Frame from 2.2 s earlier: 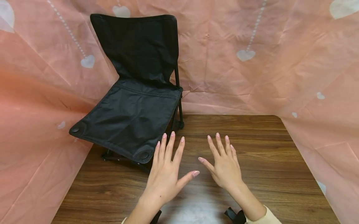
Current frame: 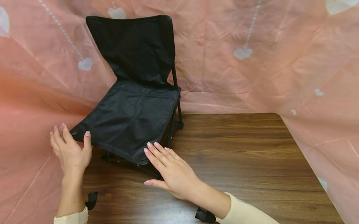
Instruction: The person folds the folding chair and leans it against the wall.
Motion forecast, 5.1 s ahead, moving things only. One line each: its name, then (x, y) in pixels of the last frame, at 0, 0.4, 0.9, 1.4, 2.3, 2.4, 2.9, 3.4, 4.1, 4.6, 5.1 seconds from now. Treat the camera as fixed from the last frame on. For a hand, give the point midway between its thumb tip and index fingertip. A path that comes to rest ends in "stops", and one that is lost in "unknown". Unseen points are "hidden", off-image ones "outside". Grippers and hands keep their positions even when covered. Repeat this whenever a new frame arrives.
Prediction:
right hand: (149, 166) (144, 169) (143, 171) (142, 171) (145, 170) (145, 170) (148, 169) (156, 165) (167, 164) (177, 166) (184, 166)

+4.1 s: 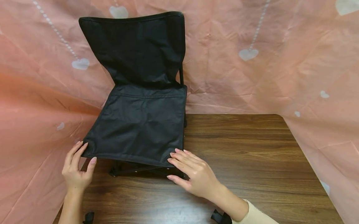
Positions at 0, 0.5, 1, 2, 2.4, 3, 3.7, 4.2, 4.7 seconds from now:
black folding chair: (144, 100) (147, 101) (150, 102) (157, 103) (162, 103) (171, 103) (182, 102) (191, 101) (193, 101)
left hand: (93, 150) (98, 157) (103, 161) (111, 166) (117, 166) (127, 166) (141, 164) (152, 163) (153, 163)
right hand: (172, 168) (182, 171) (190, 170) (201, 171) (209, 171) (220, 171) (235, 168) (247, 167) (249, 167)

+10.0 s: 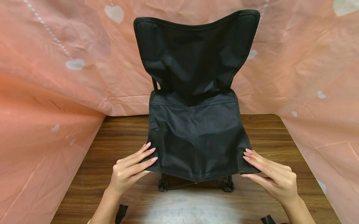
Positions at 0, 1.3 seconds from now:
left hand: (156, 164) (170, 151)
right hand: (248, 167) (239, 151)

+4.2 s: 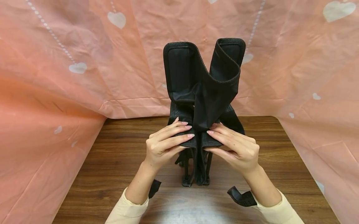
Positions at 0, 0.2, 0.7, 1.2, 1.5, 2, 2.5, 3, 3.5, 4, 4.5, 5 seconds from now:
left hand: (193, 140) (193, 140) (193, 141) (190, 140) (187, 139) (160, 143) (177, 158) (184, 166) (190, 170) (189, 172) (188, 173) (188, 170)
right hand: (212, 142) (211, 141) (212, 141) (213, 141) (218, 142) (244, 145) (218, 160) (210, 168) (208, 171) (208, 171) (208, 171) (207, 168)

